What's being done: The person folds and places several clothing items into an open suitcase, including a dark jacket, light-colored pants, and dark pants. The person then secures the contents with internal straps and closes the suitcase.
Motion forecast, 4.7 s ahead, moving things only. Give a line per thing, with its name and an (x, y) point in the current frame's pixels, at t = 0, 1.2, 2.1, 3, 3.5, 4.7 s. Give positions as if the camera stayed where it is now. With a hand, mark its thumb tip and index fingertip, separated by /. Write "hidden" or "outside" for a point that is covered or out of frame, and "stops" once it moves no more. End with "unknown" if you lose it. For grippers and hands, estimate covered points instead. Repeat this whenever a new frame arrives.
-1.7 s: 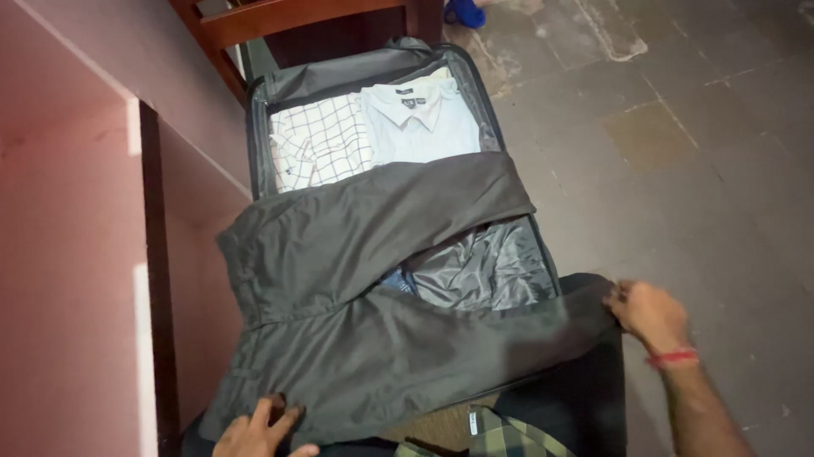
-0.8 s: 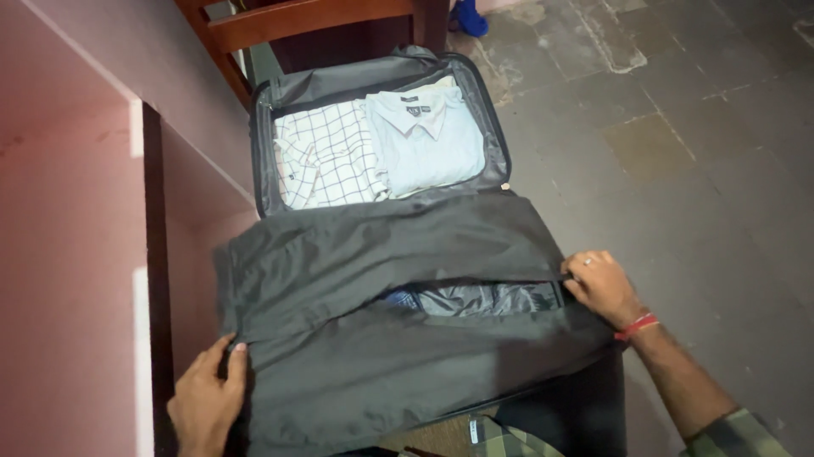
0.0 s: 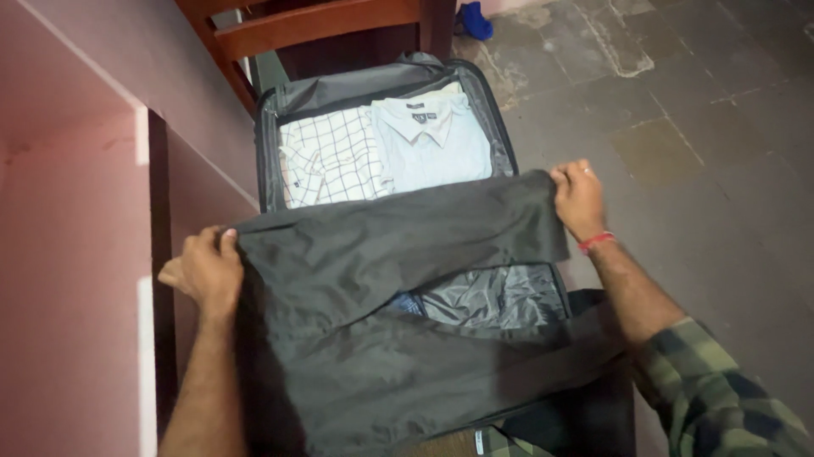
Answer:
dark gray pants: (382, 298) (387, 321) (393, 275) (381, 260) (382, 264) (411, 297)
left hand: (230, 237)/(220, 235) (276, 430)/(276, 385) (169, 296)/(152, 288) (221, 281)/(230, 298) (215, 298)/(206, 286) (393, 245)/(386, 247)
right hand: (561, 178)/(560, 176) (627, 374)/(623, 343) (650, 208)/(642, 214) (550, 228)/(539, 240) (577, 224)/(585, 215) (584, 261)/(593, 245)

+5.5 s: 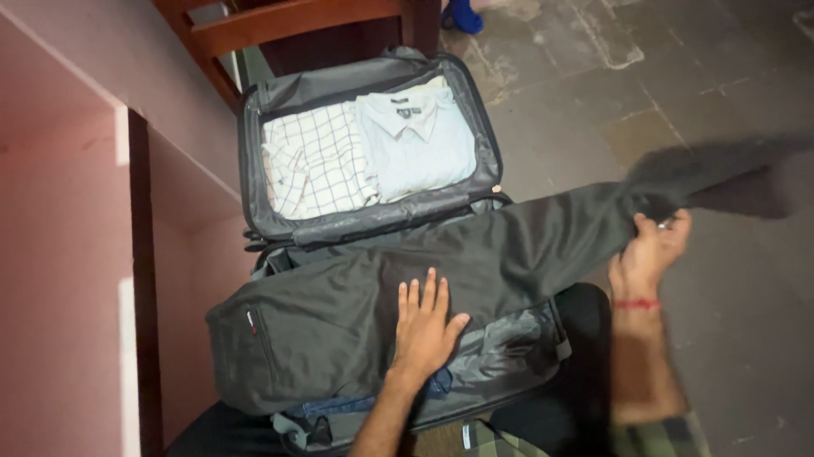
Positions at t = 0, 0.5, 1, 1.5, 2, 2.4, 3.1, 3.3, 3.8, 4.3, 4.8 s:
dark gray pants: (420, 279) (362, 312) (349, 319) (350, 318) (359, 320) (396, 312) (436, 305) (436, 308) (438, 307) (385, 325) (379, 330)
left hand: (466, 313)/(442, 275) (199, 363)/(243, 307) (236, 351)/(211, 331) (222, 345)/(214, 345) (232, 338)/(237, 337) (281, 309)/(269, 318) (308, 309)/(294, 317) (314, 319)/(296, 327) (464, 343)/(434, 297) (454, 360)/(447, 327) (297, 346)/(328, 344)
right hand: (632, 215)/(655, 198) (392, 355)/(356, 340) (414, 361)/(406, 326) (450, 349)/(460, 332) (475, 270)/(468, 269) (534, 253)/(545, 248) (570, 281)/(575, 283) (563, 286)/(566, 296) (567, 291)/(566, 285) (466, 360)/(455, 306) (347, 389)/(328, 344)

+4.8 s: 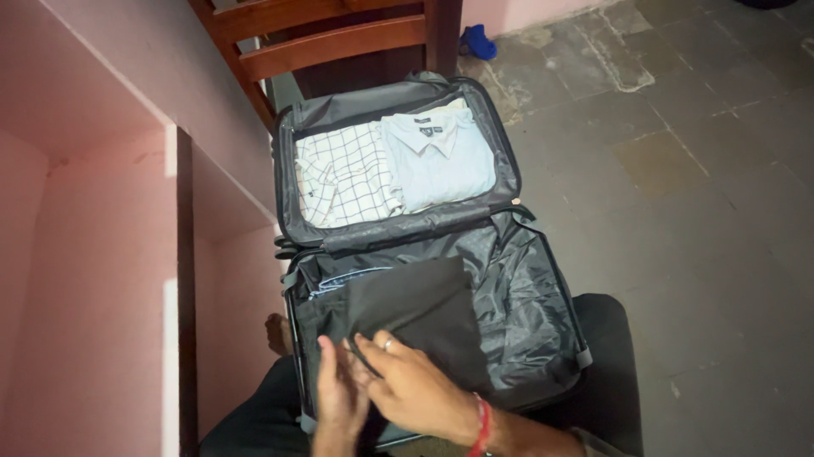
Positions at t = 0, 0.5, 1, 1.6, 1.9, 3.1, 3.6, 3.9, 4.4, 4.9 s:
dark gray pants: (404, 330) (378, 333) (379, 340) (380, 334) (391, 335) (382, 329) (368, 341) (366, 341) (367, 347) (404, 330)
left hand: (325, 344)/(355, 343) (315, 329)/(318, 313) (381, 301)/(370, 272) (422, 255)/(411, 254) (382, 304)/(348, 284) (340, 338)/(337, 317) (331, 349)/(320, 340) (327, 339)/(317, 349) (342, 352)/(302, 338) (379, 325)/(373, 301)
right hand: (376, 382)/(359, 339) (392, 362)/(383, 338) (426, 339)/(426, 302) (443, 359)/(456, 324) (442, 354)/(444, 331) (428, 350)/(408, 328) (407, 419)/(374, 399) (419, 374)/(427, 335) (422, 388)/(434, 343) (456, 361)/(450, 319)

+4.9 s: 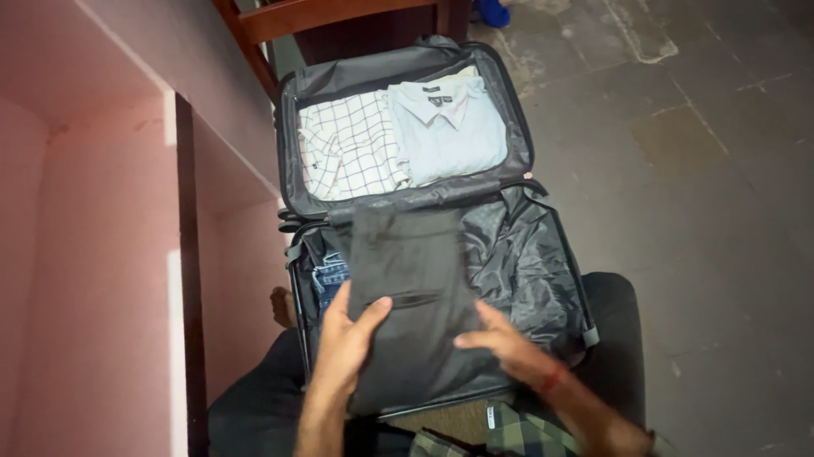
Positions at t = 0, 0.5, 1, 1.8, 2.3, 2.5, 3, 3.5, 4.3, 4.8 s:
dark gray pants: (410, 308) (521, 292) (477, 307) (503, 285) (502, 290) (503, 291) (498, 295) (509, 295) (479, 336) (479, 336)
left hand: (385, 303)/(380, 278) (485, 318)/(498, 281) (511, 279)/(523, 259) (458, 289)/(440, 295) (484, 317)/(443, 297) (492, 288)/(460, 255) (480, 287)/(447, 239) (418, 273)/(378, 242) (144, 225)/(95, 204) outside
right hand: (462, 341)/(457, 299) (538, 331)/(633, 278) (514, 330)/(521, 299) (547, 299)/(559, 282) (538, 323)/(560, 281) (518, 290)/(534, 264) (485, 289)/(488, 242) (435, 293)/(436, 246) (218, 193)/(196, 163) outside

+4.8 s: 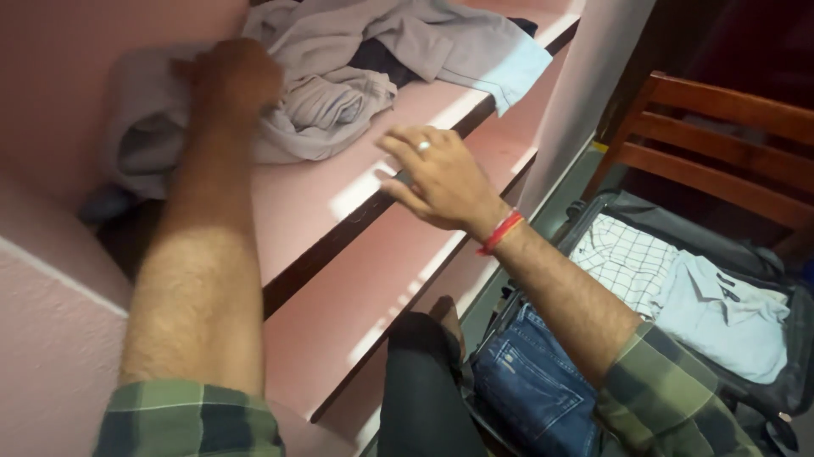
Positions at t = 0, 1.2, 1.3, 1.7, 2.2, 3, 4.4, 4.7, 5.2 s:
pale blue jeans: (324, 83) outside outside outside outside (702, 414) (614, 372) (602, 386) (601, 361)
left hand: (254, 69)/(221, 52) (774, 365)/(802, 281) outside/(775, 256) (784, 429)/(781, 367) outside/(676, 416) (628, 402)/(655, 442) (472, 340)/(463, 318) (522, 326)/(498, 302) (515, 256)/(500, 251)
right hand: (384, 186)/(382, 140) (668, 220)/(688, 213) (761, 246)/(778, 245) outside outside outside outside outside outside

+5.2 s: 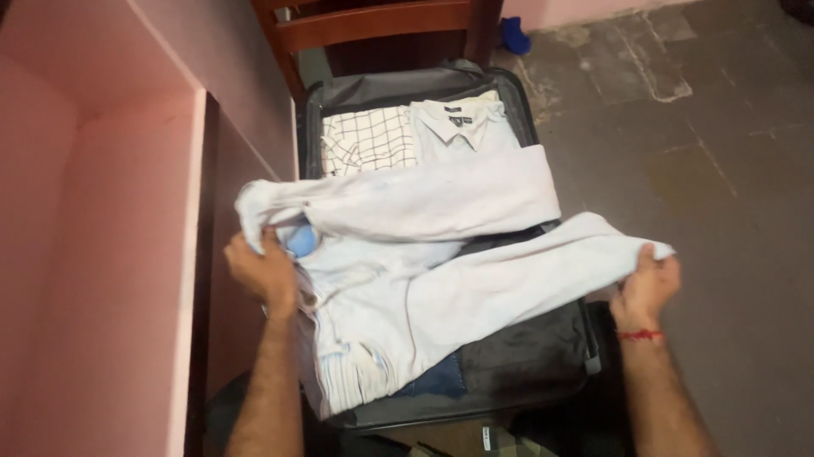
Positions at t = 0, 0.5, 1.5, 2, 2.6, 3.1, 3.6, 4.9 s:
pale blue jeans: (413, 260) (410, 265) (407, 284) (418, 282) (425, 278) (427, 284) (425, 303) (417, 289)
left hand: (272, 231)/(257, 236) (397, 398)/(371, 332) (380, 376)/(380, 360) (436, 276)/(440, 267) (436, 273)/(433, 275) (438, 286)/(434, 286) (397, 286)/(397, 283) (292, 404)/(297, 375)
right hand: (645, 252)/(646, 251) (633, 307)/(629, 296) (624, 275)/(639, 262) (577, 191)/(580, 191) (503, 254)/(496, 260) (597, 180)/(586, 186) (591, 254)/(590, 256) (660, 317)/(644, 308)

